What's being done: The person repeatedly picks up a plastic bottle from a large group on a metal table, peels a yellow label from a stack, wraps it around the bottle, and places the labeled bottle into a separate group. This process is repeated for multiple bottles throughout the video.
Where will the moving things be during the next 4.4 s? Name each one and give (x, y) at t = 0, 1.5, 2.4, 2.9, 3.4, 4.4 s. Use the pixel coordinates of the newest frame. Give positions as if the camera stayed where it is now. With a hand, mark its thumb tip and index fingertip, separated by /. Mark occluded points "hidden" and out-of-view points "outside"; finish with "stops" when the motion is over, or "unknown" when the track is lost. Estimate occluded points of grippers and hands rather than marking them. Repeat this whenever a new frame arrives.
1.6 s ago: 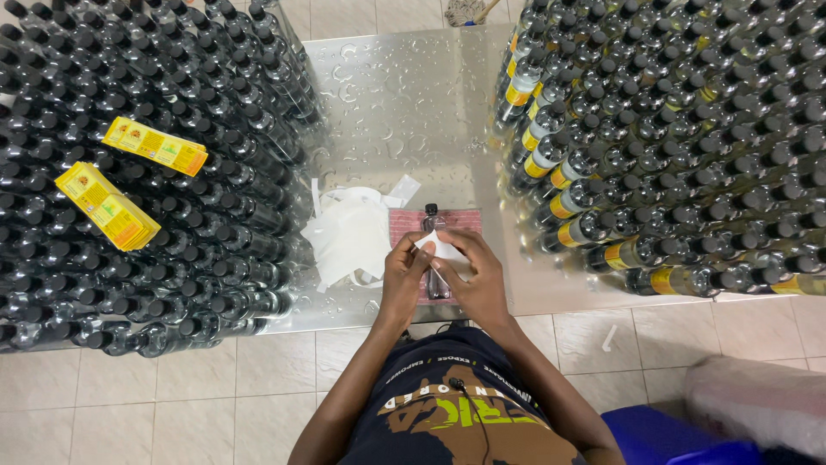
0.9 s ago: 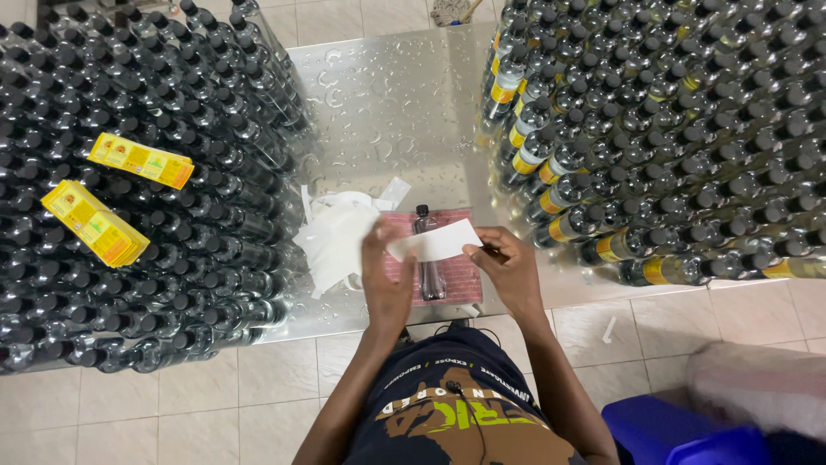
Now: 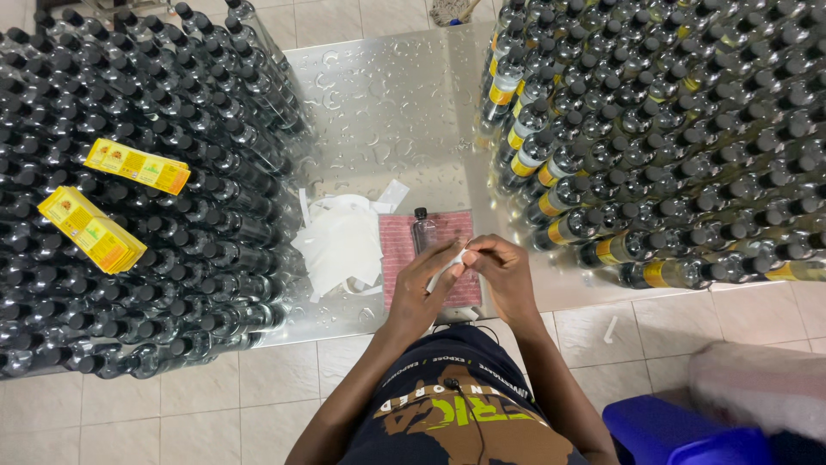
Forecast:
yellow bottle label: (448, 266) (457, 262) (429, 272) (301, 289) (261, 305) (413, 228)
white label backing paper: (448, 266) (458, 261) (438, 263) (376, 244) (355, 247) (336, 194)
left hand: (460, 266)/(467, 241) (412, 245)/(417, 231) (420, 257)/(424, 249) (265, 317)/(266, 309) (243, 313)/(244, 308) (368, 261)/(363, 251)
right hand: (464, 252)/(467, 252) (468, 238)/(467, 231) (446, 241)/(440, 239) (386, 217)/(386, 219) (353, 253)/(347, 242) (418, 237)/(421, 236)

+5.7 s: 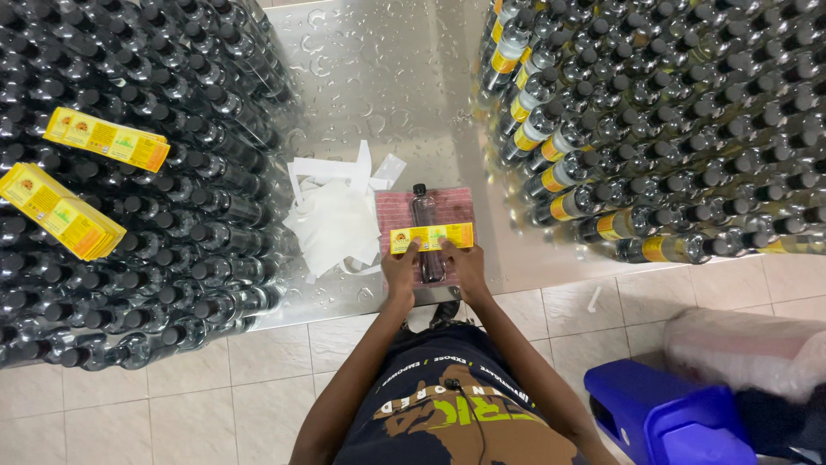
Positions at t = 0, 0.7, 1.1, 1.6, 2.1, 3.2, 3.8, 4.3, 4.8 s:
clear plastic bottle with black cap: (427, 235) (427, 235) (427, 235) (427, 235) (427, 235) (424, 240) (447, 276) (443, 246) (432, 225)
left hand: (420, 240)/(412, 242) (421, 232)/(410, 237) (421, 232)/(411, 237) (421, 233)/(409, 237) (419, 233)/(409, 236) (359, 218)/(370, 195) (447, 230)/(442, 241) (456, 199)/(456, 216) (415, 173)/(420, 195)
right hand: (435, 238)/(442, 241) (432, 231)/(443, 231) (433, 232)/(443, 230) (432, 232)/(442, 231) (430, 233)/(440, 233) (445, 276)/(451, 229) (463, 226)/(469, 173) (447, 252)/(485, 175) (439, 260)/(469, 196)

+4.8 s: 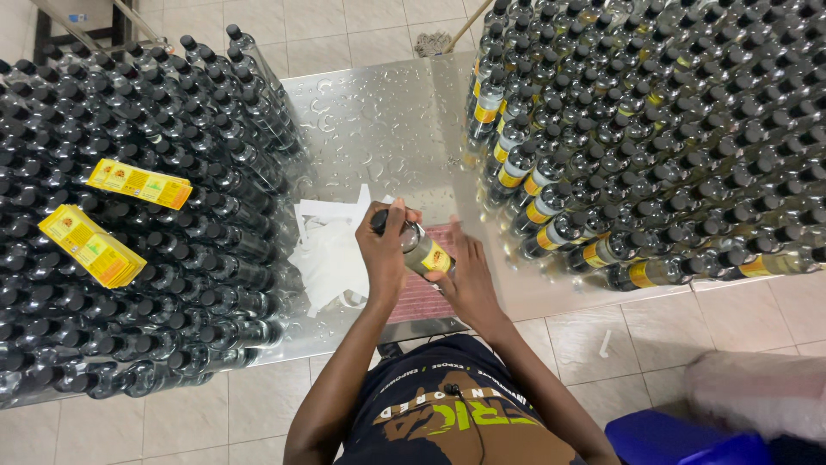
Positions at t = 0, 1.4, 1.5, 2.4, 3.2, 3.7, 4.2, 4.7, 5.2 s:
clear plastic bottle with black cap: (419, 249) (409, 249) (407, 248) (462, 253) (485, 126) stops
yellow bottle label: (435, 258) (415, 258) (414, 255) (452, 259) (483, 136) stops
left hand: (401, 199)/(405, 218) (385, 207)/(414, 207) (376, 206)/(406, 206) (470, 276)/(456, 233) (333, 324)/(324, 306) (325, 314)/(329, 304) (268, 307)/(278, 297) (197, 210)/(165, 180) (172, 207)/(168, 193)
right hand: (426, 279)/(454, 224) (409, 295)/(436, 256) (413, 293)/(439, 256) (463, 247)/(469, 230) (484, 119)/(494, 109) (452, 161)/(444, 155) (452, 167)/(449, 171) (312, 232)/(308, 214) (261, 128)/(274, 105)

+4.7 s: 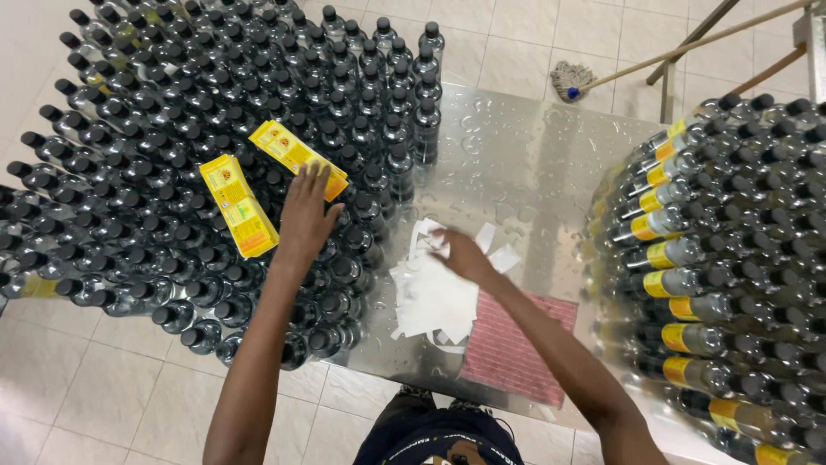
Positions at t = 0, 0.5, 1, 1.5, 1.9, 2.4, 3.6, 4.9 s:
clear plastic bottle with black cap: (426, 133) (424, 131) (499, 237) (520, 342) (536, 355) stops
yellow bottle label: (297, 158) (303, 169) (377, 215) (502, 293) (537, 320) (593, 363) (556, 339) (594, 376)
white label backing paper: hidden hidden (374, 216) (505, 297) (542, 325) (599, 369) (564, 350) (597, 375)
left hand: (343, 205)/(327, 166) (325, 195)/(327, 181) (345, 225)/(331, 202) (468, 277)/(466, 257) (510, 314)/(506, 291) (577, 352)/(575, 334) (539, 313)/(534, 291) (575, 354)/(583, 347)
right hand: (429, 256)/(430, 235) (416, 132)/(437, 113) (492, 223)/(516, 216) (500, 320)/(521, 315) (573, 341)/(581, 323) (576, 366)/(602, 346) (611, 395)/(603, 389) (598, 368)/(592, 355)

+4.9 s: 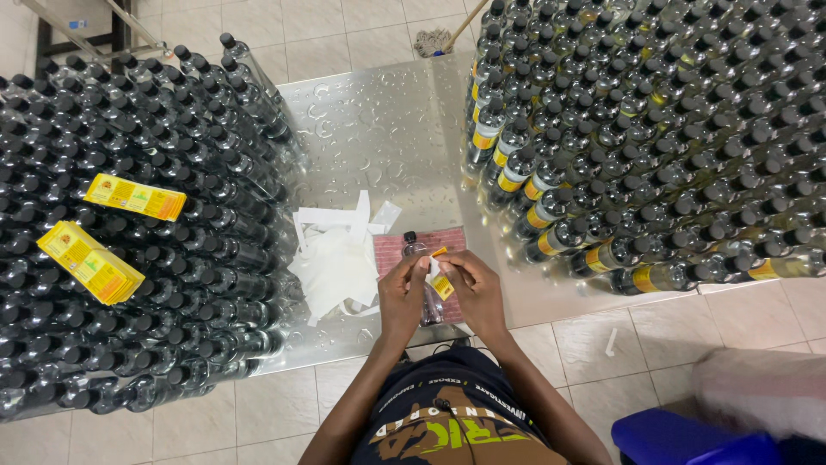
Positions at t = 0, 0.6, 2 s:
yellow bottle label: (440, 273) (420, 261) (416, 265)
white label backing paper: (435, 269) (384, 267) (315, 263)
left hand: (424, 262)/(431, 254) (366, 263)/(379, 263) (402, 266)/(402, 269)
right hand: (442, 264)/(436, 256) (458, 257)/(450, 253) (462, 264)/(457, 246)

